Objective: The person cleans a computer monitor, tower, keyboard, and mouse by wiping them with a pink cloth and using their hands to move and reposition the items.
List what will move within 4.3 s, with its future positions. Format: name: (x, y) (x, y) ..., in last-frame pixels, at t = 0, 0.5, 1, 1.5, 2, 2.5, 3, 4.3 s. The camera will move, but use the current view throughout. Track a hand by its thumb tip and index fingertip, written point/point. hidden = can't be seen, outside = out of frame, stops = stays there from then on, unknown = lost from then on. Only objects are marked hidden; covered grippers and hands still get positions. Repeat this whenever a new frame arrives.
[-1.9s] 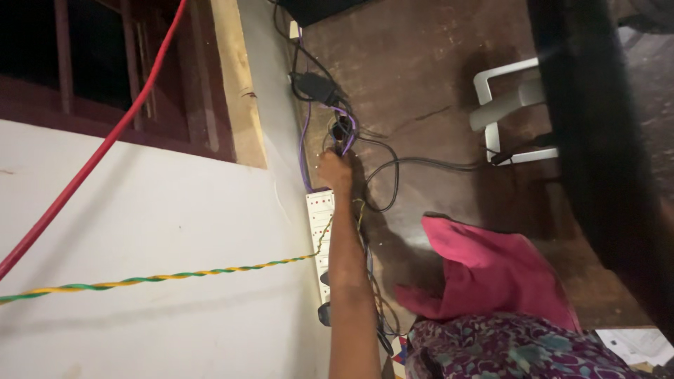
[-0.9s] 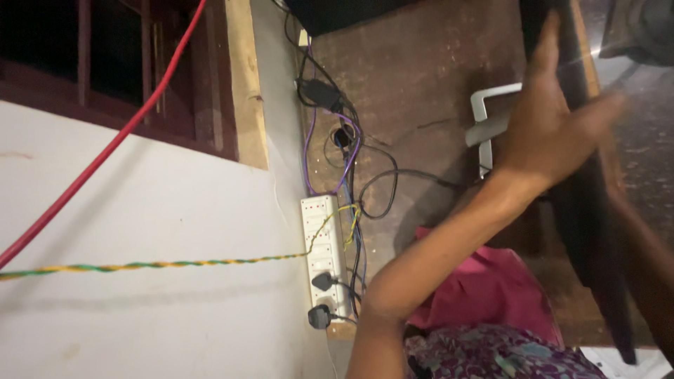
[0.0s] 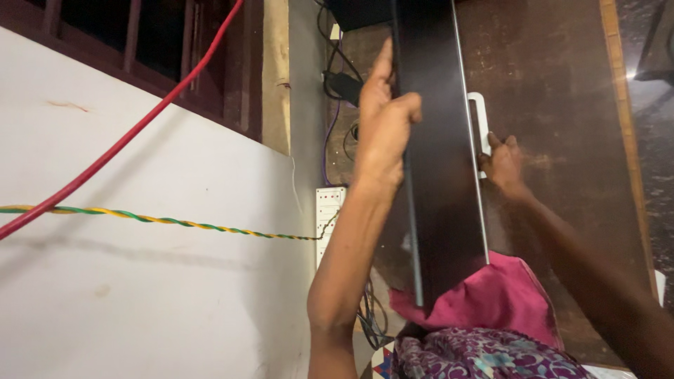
pink cloth: (493, 297) (493, 297) (493, 297) (493, 297) (493, 297) (493, 297) (493, 297) (461, 286)
black monitor with silver stand: (440, 132) (407, 134) (450, 127) (452, 117) (445, 124) (440, 119) (444, 129) (423, 184)
bundle of purple and black cables with power adapter: (339, 105) (339, 105) (341, 108) (357, 108) (340, 115) (326, 121) (329, 126) (330, 164)
left hand: (418, 107)/(395, 34) (378, 110)/(357, 42) (348, 99)/(339, 88) (376, 110)/(361, 121) (358, 124)/(352, 128) (337, 132)/(321, 122) (333, 135)/(326, 130) (391, 249)/(388, 230)
right hand: (483, 157)/(492, 134) (462, 157)/(469, 136) (480, 144)/(484, 143) (476, 148)/(474, 153) (480, 140)/(481, 145) (466, 152)/(467, 134) (468, 139)/(477, 148) (431, 269)/(419, 251)

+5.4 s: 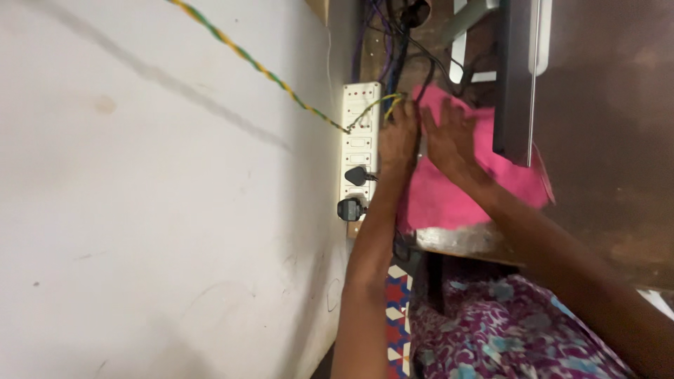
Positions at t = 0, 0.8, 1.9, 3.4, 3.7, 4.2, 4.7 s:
pink cloth: (463, 174) (496, 207) outside outside outside outside outside
left hand: (408, 118)/(406, 108) (419, 135)/(413, 115) (508, 211)/(482, 188) (520, 226)/(506, 198) (526, 233)/(521, 203) (554, 226)/(537, 193) (549, 218)/(532, 192)
right hand: (433, 133)/(428, 107) (441, 213)/(420, 208) (633, 274)/(629, 247) outside outside outside outside/(673, 288)

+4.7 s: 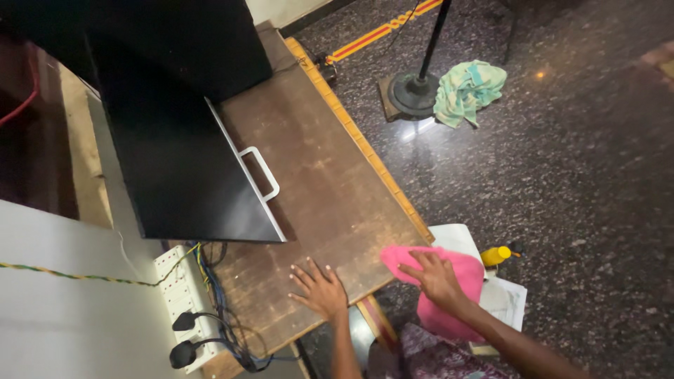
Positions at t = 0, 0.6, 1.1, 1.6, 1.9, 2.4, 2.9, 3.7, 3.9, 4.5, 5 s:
pink cloth: (444, 286) (443, 260) (422, 228) (421, 220) (408, 207) (405, 208) (370, 174) (354, 115) (353, 110) (317, 107) (345, 134)
left hand: (329, 267)/(307, 258) (329, 267)/(308, 258) (328, 266)/(307, 258) (326, 264)/(307, 255) (325, 264)/(306, 256) (326, 266)/(306, 258) (327, 261)/(306, 251) (358, 183)/(342, 193) stops
right hand: (425, 283)/(400, 263) (413, 259)/(397, 244) (402, 221)/(380, 215) (404, 226)/(379, 222) (384, 213)/(361, 203) (391, 228)/(366, 219) (356, 181)/(335, 183) (352, 127)/(335, 138) (346, 124)/(330, 132) (304, 125)/(278, 125) (338, 153)/(327, 175)

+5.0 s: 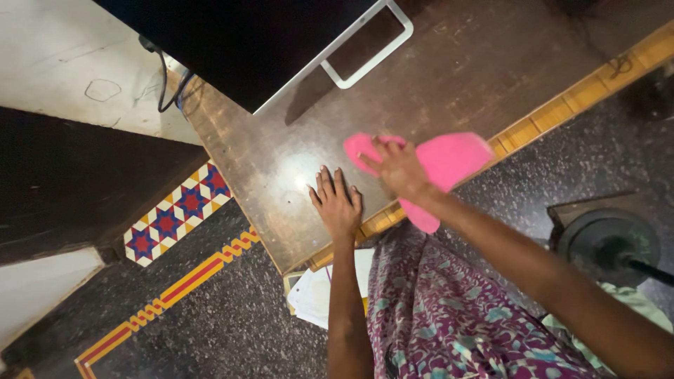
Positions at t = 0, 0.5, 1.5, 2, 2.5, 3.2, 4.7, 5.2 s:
pink cloth: (427, 168) (443, 143) (417, 76) (416, 84) (475, 109) (487, 43) (499, 2) (565, 69)
left hand: (352, 188)/(337, 169) (352, 188)/(336, 170) (363, 122)/(344, 95) (353, 127)/(343, 95) (386, 82)/(368, 70) (404, 65)/(381, 48) (406, 66)/(383, 46) (421, 101)/(405, 79)
right hand: (395, 162)/(361, 151) (405, 130)/(385, 104) (374, 56)/(374, 47) (368, 85)/(342, 66) (427, 114)/(409, 92) (440, 42)/(430, 11) outside (535, 51)/(543, 14)

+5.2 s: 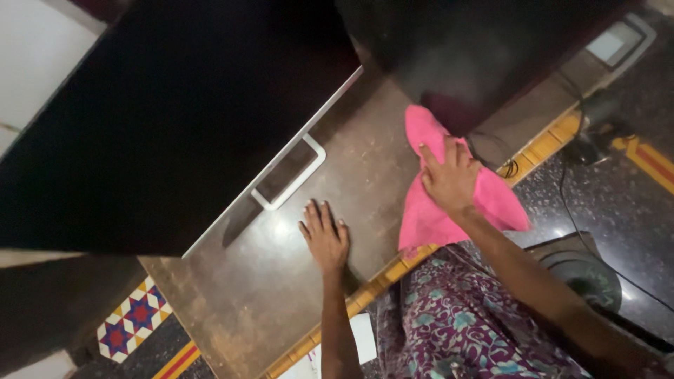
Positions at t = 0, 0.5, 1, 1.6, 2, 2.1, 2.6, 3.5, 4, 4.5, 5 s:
pink cloth: (453, 189) (501, 235) (535, 191) (569, 158) (559, 193) (541, 187) (505, 188) (657, 100) (632, 74) (575, 53) outside
thin looped black cable: (503, 164) (503, 164) (503, 164) (460, 183) (437, 197) (434, 198) (432, 193) (463, 163) (461, 185) stops
left hand: (337, 222)/(320, 204) (351, 278)/(333, 257) (360, 269)/(340, 250) (472, 205)/(481, 183) (453, 218)/(453, 210) (448, 218)/(448, 210) (457, 217)/(453, 202) (576, 167)/(585, 149) outside outside outside
right hand: (427, 172)/(424, 145) (493, 212)/(489, 182) (503, 189)/(488, 164) (540, 148)/(544, 104) (525, 177)/(503, 148) (519, 179)/(500, 148) (486, 195)/(453, 175) (593, 86)/(599, 51) (585, 67)/(570, 46) (518, 42)/(508, 21) outside

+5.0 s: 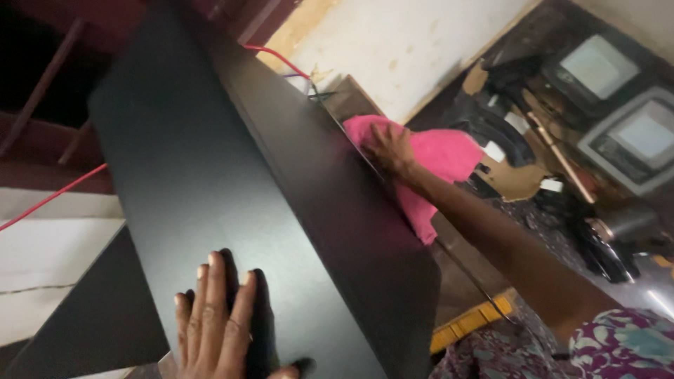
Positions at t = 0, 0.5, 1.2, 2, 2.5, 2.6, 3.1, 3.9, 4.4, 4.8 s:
pink cloth: (421, 163) (389, 128) (438, 126) (276, 234) (205, 75) (210, 55) (218, 100) outside outside outside
left hand: (291, 357)/(244, 279) (258, 330)/(252, 283) (287, 366)/(225, 289) outside (236, 353)/(176, 303) (237, 350)/(179, 300) (236, 349)/(174, 300) outside outside outside
right hand: (373, 154)/(363, 141) (342, 117)/(345, 104) (402, 127)/(374, 93) (193, 278)/(134, 274) (121, 112)/(86, 88) (123, 83)/(106, 62) (141, 128)/(90, 127) outside outside outside

